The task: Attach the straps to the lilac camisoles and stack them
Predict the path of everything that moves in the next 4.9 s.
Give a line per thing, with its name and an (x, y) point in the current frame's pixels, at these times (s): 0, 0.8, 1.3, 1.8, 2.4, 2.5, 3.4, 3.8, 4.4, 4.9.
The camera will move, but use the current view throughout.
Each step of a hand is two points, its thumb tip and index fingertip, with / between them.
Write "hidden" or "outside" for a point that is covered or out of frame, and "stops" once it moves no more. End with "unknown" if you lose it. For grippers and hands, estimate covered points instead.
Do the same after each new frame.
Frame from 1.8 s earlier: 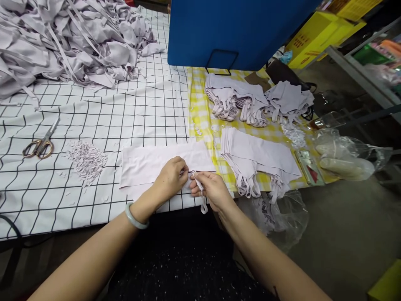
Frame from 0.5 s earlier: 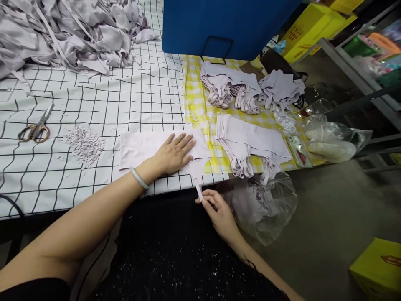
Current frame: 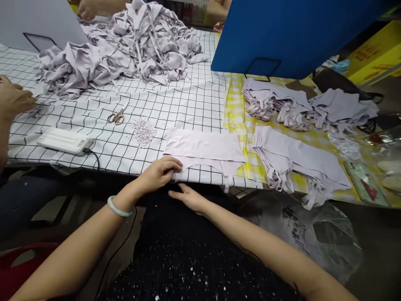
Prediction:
lilac camisole: (204, 150) (195, 150) (194, 144) (195, 143) (199, 147) stops
left hand: (171, 170)/(182, 170) (176, 178)/(182, 166) (177, 174)/(180, 173) (177, 156)/(181, 157) (184, 169)/(183, 168) (184, 170)/(182, 169) (185, 151)/(187, 154) stops
right hand: (169, 192)/(167, 185) (209, 215)/(190, 211) (201, 105)/(201, 110) (177, 158)/(175, 164) (186, 171)/(182, 178) (186, 171)/(183, 179) (191, 158)/(189, 162) (192, 153)/(190, 156) stops

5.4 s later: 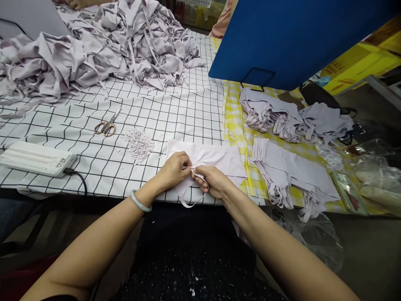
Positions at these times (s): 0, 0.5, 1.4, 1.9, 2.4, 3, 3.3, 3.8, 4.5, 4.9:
lilac camisole: (205, 161) (204, 166) (202, 161) (319, 180) (329, 171) (305, 164) (294, 163) (325, 168) (355, 167) (324, 164)
left hand: (188, 167)/(190, 170) (189, 164)/(193, 150) (168, 149)/(168, 145) (228, 146)/(226, 130) (289, 149)/(281, 141) (287, 145)/(289, 138) (282, 156)/(281, 144) (296, 166)/(294, 157) unknown
right hand: (193, 172)/(193, 175) (194, 197)/(189, 203) (232, 150)/(235, 153) outside (388, 170)/(370, 171) (329, 159)/(328, 150) (309, 161)/(310, 155) (311, 185)/(302, 191) (315, 195)/(319, 201) (299, 213)/(300, 207)

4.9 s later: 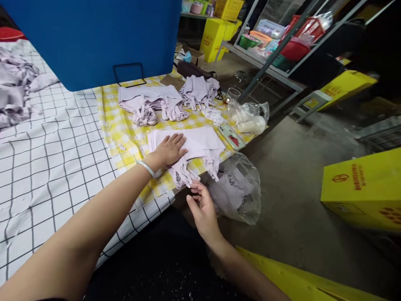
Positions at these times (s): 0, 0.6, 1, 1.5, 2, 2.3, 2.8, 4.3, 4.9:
lilac camisole: hidden hidden hidden hidden hidden hidden hidden (40, 250) (77, 239)
left hand: (186, 150)/(185, 139) (211, 152)/(211, 142) (211, 152)/(210, 142) (211, 153)/(210, 142) (194, 150)/(195, 138) (111, 162)/(113, 146) (9, 181)/(30, 172) (28, 263)/(31, 255) (2, 280)/(29, 267)

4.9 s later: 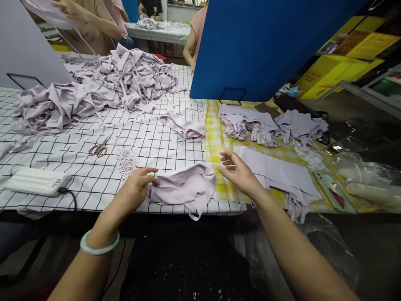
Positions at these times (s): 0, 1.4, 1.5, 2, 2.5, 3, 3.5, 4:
lilac camisole: (184, 186) (216, 215) (227, 215) (233, 198) (321, 251) outside (192, 184) (197, 178)
left hand: (151, 182)/(160, 184) (165, 185)/(229, 192) (168, 183)/(227, 188) (234, 239)/(247, 235) (248, 265)/(250, 264) outside (155, 174)/(155, 179) (155, 179)/(153, 184)
right hand: (219, 167)/(220, 157) (258, 209)/(234, 198) (259, 228)/(242, 213) (217, 222)/(212, 201) outside/(370, 244) unknown

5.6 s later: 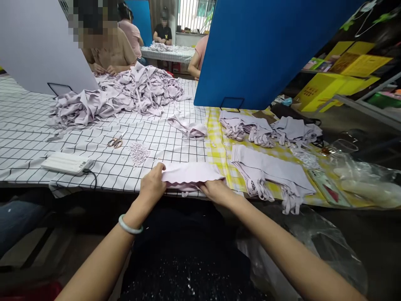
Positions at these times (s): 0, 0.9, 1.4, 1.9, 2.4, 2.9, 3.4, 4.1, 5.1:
lilac camisole: (191, 175) (190, 181) (209, 192) (194, 170) (191, 169) (190, 169) (190, 165) (192, 167) (191, 160)
left hand: (159, 182)/(165, 173) (210, 148)/(212, 138) (180, 197)/(180, 190) (170, 171)/(169, 160) (162, 158)/(161, 158) (160, 153)/(163, 143) (201, 177)/(212, 171) (212, 198)/(224, 192) (216, 177)/(216, 176)

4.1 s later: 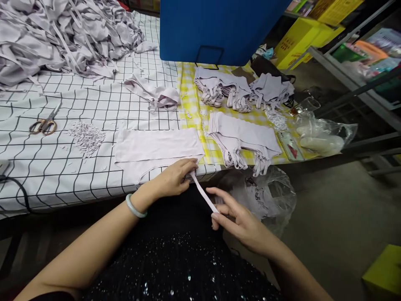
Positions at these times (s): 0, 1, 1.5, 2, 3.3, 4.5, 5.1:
lilac camisole: (160, 150) (153, 144) (154, 146) (156, 148) (155, 145) (163, 151) (156, 154)
left hand: (187, 179)/(200, 172) (188, 162)/(189, 159) (186, 171)/(186, 175) (178, 158)/(182, 157) (174, 152)/(176, 154) (158, 141)/(166, 136) (135, 191)/(141, 183)
right hand: (212, 213)/(204, 194) (192, 163)/(191, 178) (188, 174)/(189, 189) (187, 159)/(190, 166) (183, 151)/(183, 153) (190, 192)/(189, 189) (148, 220)/(144, 209)

